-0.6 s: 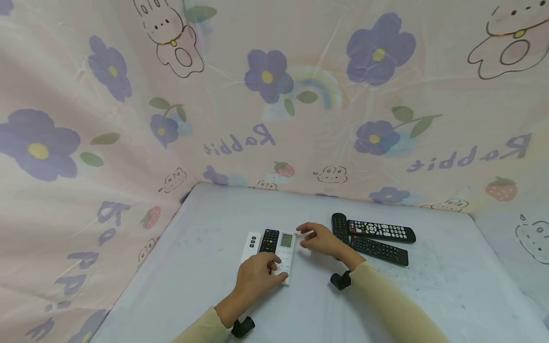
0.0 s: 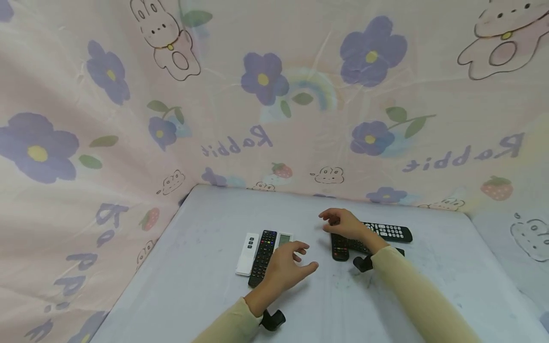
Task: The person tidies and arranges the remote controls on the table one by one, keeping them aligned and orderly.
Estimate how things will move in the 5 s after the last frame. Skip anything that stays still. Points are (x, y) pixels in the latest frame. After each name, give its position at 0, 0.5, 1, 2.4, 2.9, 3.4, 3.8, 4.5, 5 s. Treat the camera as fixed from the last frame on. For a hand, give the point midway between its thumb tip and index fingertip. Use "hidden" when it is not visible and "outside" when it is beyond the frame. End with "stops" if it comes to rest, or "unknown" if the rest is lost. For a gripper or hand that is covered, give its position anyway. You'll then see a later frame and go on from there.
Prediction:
black remote with rounded ends: (340, 239) (340, 239) (339, 237) (339, 236) (338, 236) (341, 236) (340, 236) (336, 231) (334, 229)
left hand: (317, 258) (340, 255) (342, 253) (340, 253) (341, 252) (346, 251) (341, 253) (328, 245) (317, 236)
right hand: (324, 224) (340, 216) (341, 218) (340, 221) (340, 220) (340, 219) (343, 221) (345, 217) (348, 222)

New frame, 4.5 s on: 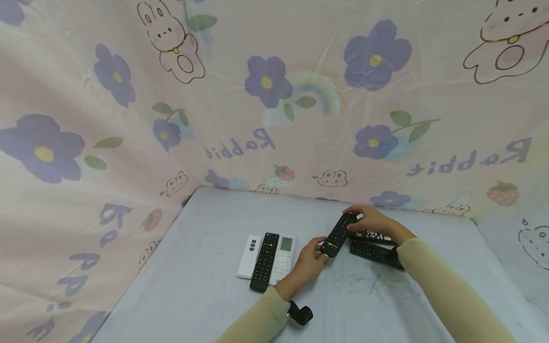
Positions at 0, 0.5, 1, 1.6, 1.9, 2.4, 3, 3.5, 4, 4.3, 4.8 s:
black remote with rounded ends: (339, 234) (336, 232) (333, 230) (327, 234) (322, 236) (319, 241) (313, 250) (306, 254) (304, 260) (300, 262) (298, 258)
left hand: (330, 248) (319, 239) (313, 235) (303, 227) (300, 224) (303, 222) (305, 226) (307, 233) (305, 238) stops
right hand: (348, 221) (351, 225) (349, 227) (347, 240) (344, 249) (334, 259) (322, 267) (312, 273) (310, 279) (307, 279) (311, 281)

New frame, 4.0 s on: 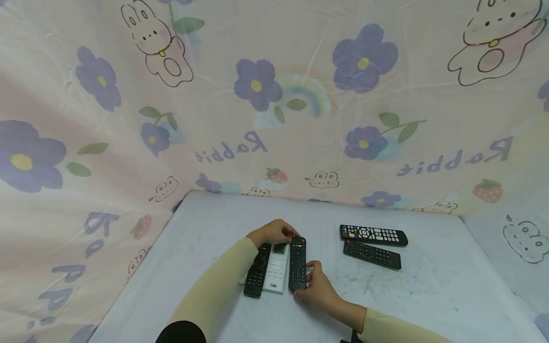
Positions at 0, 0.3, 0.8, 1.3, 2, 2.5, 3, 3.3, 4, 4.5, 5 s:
left hand: (298, 241) (298, 241) (296, 240) (311, 232) (332, 236) (342, 246) (347, 249) (352, 250) stops
right hand: (305, 282) (301, 282) (305, 283) (335, 280) (377, 252) (394, 249) (404, 256) (404, 261) stops

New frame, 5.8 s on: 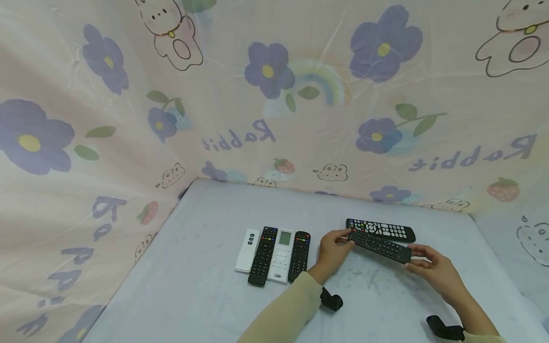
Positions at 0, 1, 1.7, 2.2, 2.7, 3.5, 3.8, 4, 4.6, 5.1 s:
black remote with squared ends: (380, 246) (373, 244) (359, 247) (341, 251) (329, 253) (321, 257) (320, 258) (318, 259) stops
left hand: (357, 237) (350, 227) (342, 225) (332, 226) (326, 229) (322, 234) (321, 235) (320, 235) (320, 235) (333, 221)
right hand: (410, 257) (396, 260) (375, 265) (350, 268) (338, 270) (331, 274) (328, 275) (327, 275) (326, 276) (341, 267)

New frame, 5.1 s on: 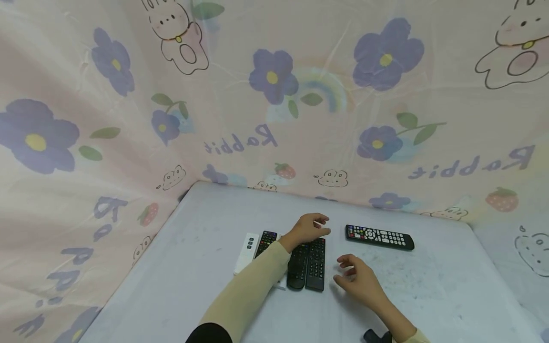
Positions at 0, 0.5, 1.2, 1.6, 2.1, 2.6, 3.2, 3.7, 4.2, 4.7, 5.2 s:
long black remote with white buttons: (379, 237) (379, 237) (379, 237) (380, 238) (381, 238) (381, 238) (382, 239) (382, 237) (379, 237) (372, 238) (363, 245)
left hand: (333, 227) (347, 228) (355, 231) (354, 232) (354, 232) (354, 234) (356, 233) (355, 231) (350, 227) (342, 224) (335, 224)
right hand: (339, 272) (380, 247) (413, 238) (414, 240) (412, 241) (413, 243) (417, 247) (419, 246) (414, 247) (406, 252) (393, 264)

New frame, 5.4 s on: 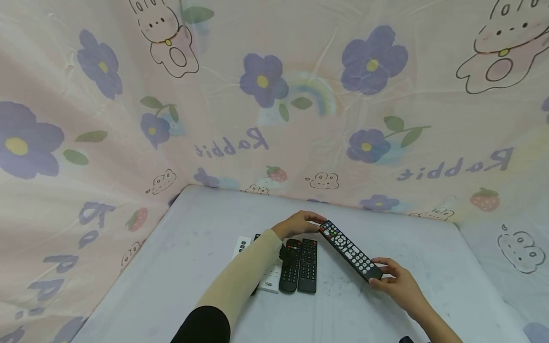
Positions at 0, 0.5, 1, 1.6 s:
long black remote with white buttons: (351, 252) (341, 259) (334, 265) (328, 267)
right hand: (374, 273) (355, 282) (344, 292) (337, 294)

